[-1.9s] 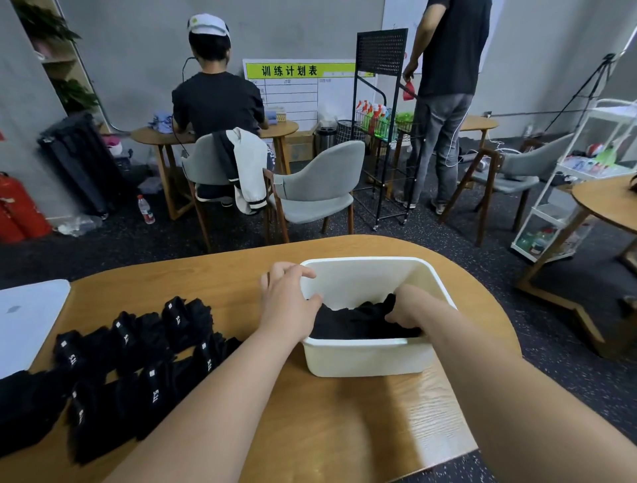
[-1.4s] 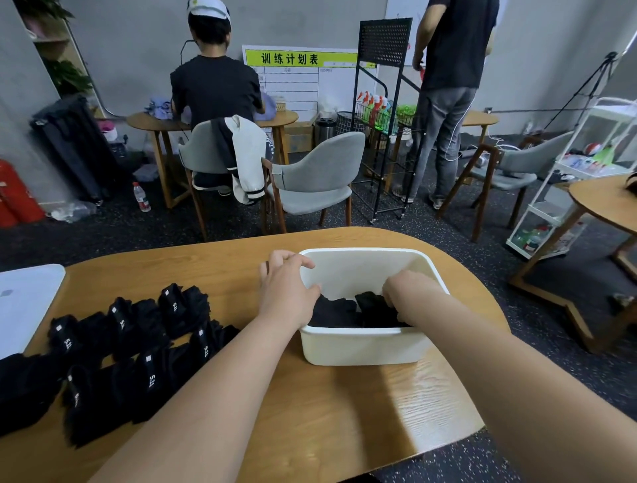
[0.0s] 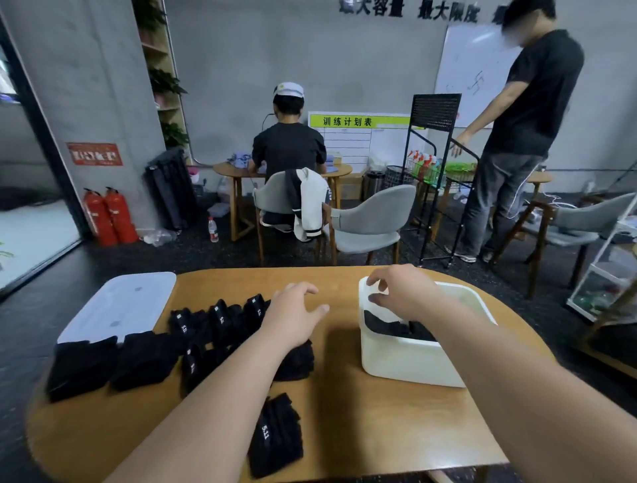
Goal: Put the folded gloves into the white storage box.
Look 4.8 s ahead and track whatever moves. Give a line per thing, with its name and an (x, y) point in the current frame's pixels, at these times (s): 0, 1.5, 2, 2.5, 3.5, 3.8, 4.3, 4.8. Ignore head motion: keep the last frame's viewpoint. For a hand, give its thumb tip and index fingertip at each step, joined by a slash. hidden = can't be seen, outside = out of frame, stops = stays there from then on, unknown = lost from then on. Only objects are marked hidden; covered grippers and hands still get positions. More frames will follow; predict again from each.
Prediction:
folded plain black gloves: (145, 359) (142, 357) (146, 357) (138, 390) (147, 445) (157, 394) (223, 323) (325, 301)
left hand: (327, 301)/(318, 288) (121, 418)/(96, 395) (123, 422)/(93, 395) (97, 413)/(93, 399) (136, 433)/(121, 446) (142, 391)/(123, 380) (208, 319)/(201, 308) (312, 288)/(309, 280)
right hand: (368, 296)/(367, 283) (138, 397)/(132, 353) (139, 388)/(127, 353) (142, 416)/(113, 385) (168, 443)/(138, 427) (155, 395)/(172, 352) (225, 321)/(236, 312) (331, 290)/(334, 282)

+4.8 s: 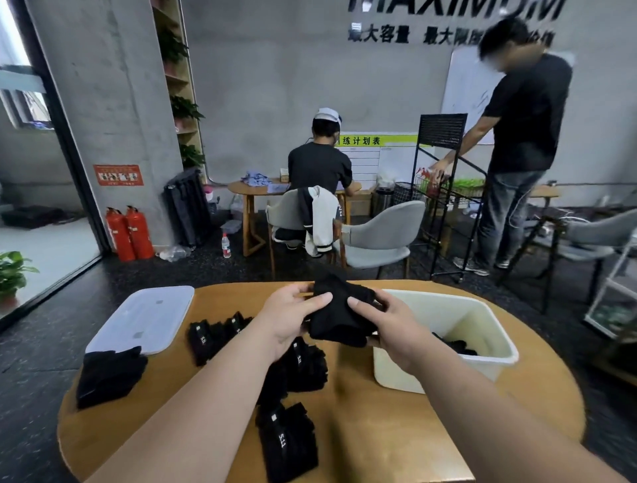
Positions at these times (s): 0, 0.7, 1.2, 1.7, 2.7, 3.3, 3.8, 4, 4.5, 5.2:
folded plain black gloves: (340, 312) (426, 310) (397, 330) stops
left hand: (329, 298)/(326, 291) (374, 311)/(368, 299) (375, 319)/(366, 311) (375, 318)/(366, 311) (336, 315)/(328, 314) (223, 360)/(217, 358) (140, 410)/(132, 405) (113, 416)/(99, 408) (78, 428)/(46, 414) (72, 424)/(53, 413)
right hand: (348, 300)/(349, 293) (428, 303)/(430, 303) (399, 326)/(405, 331) (394, 343)/(387, 318) (366, 305)/(362, 286) (252, 350)/(248, 327) (178, 398)/(174, 375) (149, 413)/(145, 386) (99, 410)/(96, 370) (106, 413)/(102, 382)

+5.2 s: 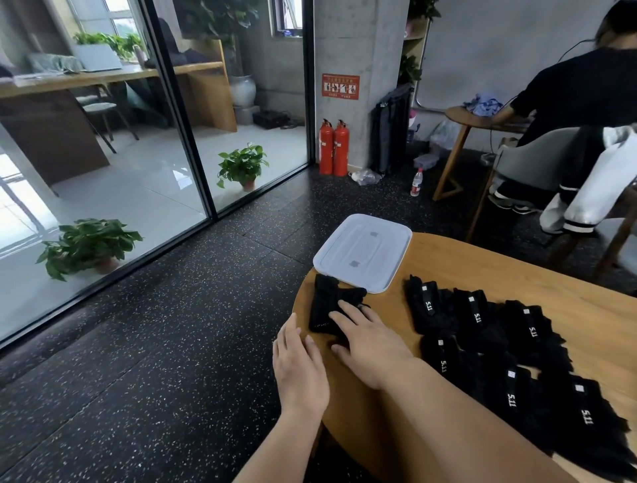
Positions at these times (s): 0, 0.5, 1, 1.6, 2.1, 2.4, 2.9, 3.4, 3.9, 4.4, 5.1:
folded plain black gloves: (333, 306) (361, 345) (379, 395) (464, 359) outside outside outside outside outside outside outside
left hand: (306, 336)/(292, 316) (344, 345)/(322, 329) (380, 405)/(370, 417) (466, 367)/(451, 351) outside outside outside outside outside outside outside
right hand: (332, 342)/(331, 307) (366, 404)/(359, 357) (397, 466)/(384, 413) (511, 403)/(529, 346) outside outside outside outside outside outside outside

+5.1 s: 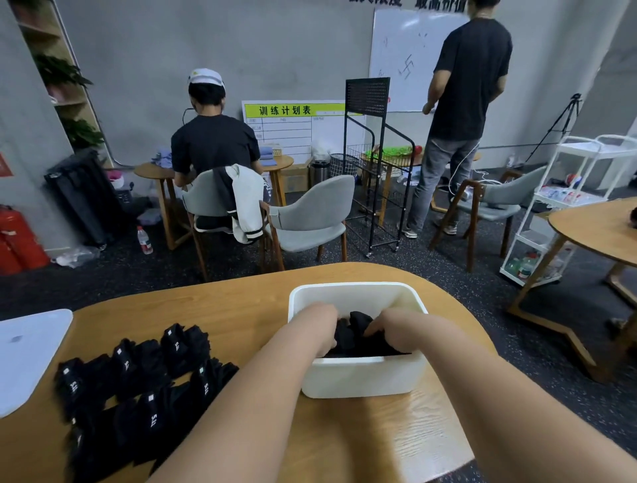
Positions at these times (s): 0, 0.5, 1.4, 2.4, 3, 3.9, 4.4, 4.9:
folded plain black gloves: (356, 335) (375, 339) stops
folded black gloves with white logo: outside outside outside outside (228, 480) (245, 392) (331, 303) (321, 303)
left hand: (334, 339)/(332, 318) (288, 339)/(292, 307) outside/(164, 453) outside/(168, 457) (212, 470)/(182, 422) (230, 394)/(214, 337) (306, 329)/(290, 279) (334, 336)/(322, 351)
right hand: (392, 330)/(364, 337) (341, 323)/(326, 309) (215, 461)/(201, 433) outside/(212, 462) outside/(224, 462) (243, 402)/(244, 376) (336, 298)/(332, 275) (331, 300)/(330, 280)

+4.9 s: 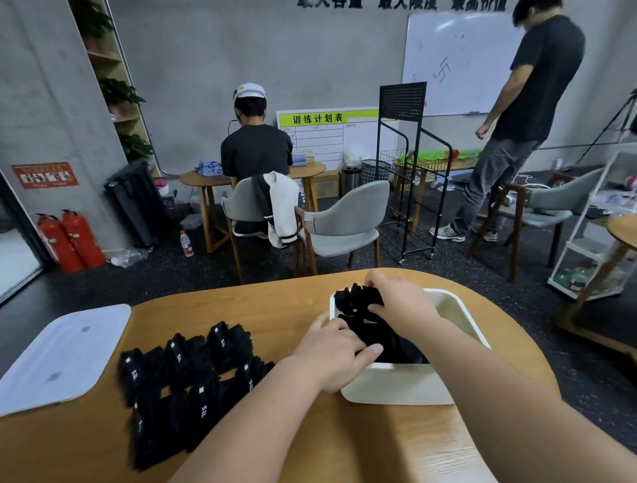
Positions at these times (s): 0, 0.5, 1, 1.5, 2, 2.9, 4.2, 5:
folded black gloves with white logo: (360, 308) (358, 323) (359, 317) stops
folded black gloves with white logo: (255, 373) (255, 373) (255, 373) (255, 373) (254, 391) (292, 420) (295, 389) (386, 329)
left hand: (377, 341)/(363, 355) (377, 343)/(365, 358) (355, 348)/(346, 321) (277, 395)/(268, 361) (256, 438)/(240, 400) (259, 460)/(259, 444) (282, 389)/(272, 369) (336, 343)/(320, 339)
right hand: (372, 304)/(371, 285) (375, 312)/(359, 310) (383, 305)/(362, 294) (304, 331)/(295, 310) (264, 406)/(247, 380) (294, 437)/(300, 435) (297, 403)/(295, 387) (388, 323)/(384, 303)

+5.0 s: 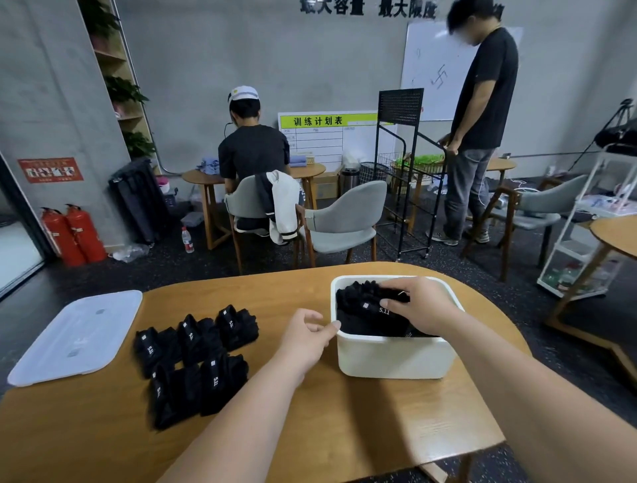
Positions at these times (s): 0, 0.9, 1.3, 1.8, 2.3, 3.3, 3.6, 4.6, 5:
folded black gloves with white logo: (381, 310) (371, 324) (360, 314) (365, 321) (365, 321) (365, 321) (365, 321) (365, 321) hidden
folded black gloves with white logo: (223, 379) (223, 379) (223, 379) (223, 379) (212, 381) (256, 393) (264, 397) (280, 358) (341, 315)
left hand: (337, 318)/(323, 315) (338, 322)/(320, 319) (308, 330)/(296, 326) (223, 379)/(220, 361) (209, 421)/(204, 390) (232, 419)/(231, 402) (256, 395)/(245, 386) (277, 350)/(260, 333) (331, 315)/(316, 299)
right hand: (383, 301)/(380, 284) (371, 316)/(373, 331) (354, 290)/(341, 297) (263, 338)/(257, 330) (216, 407)/(212, 377) (266, 408)/(264, 401) (274, 414)/(270, 407) (283, 362)/(295, 336) (347, 315)/(345, 294)

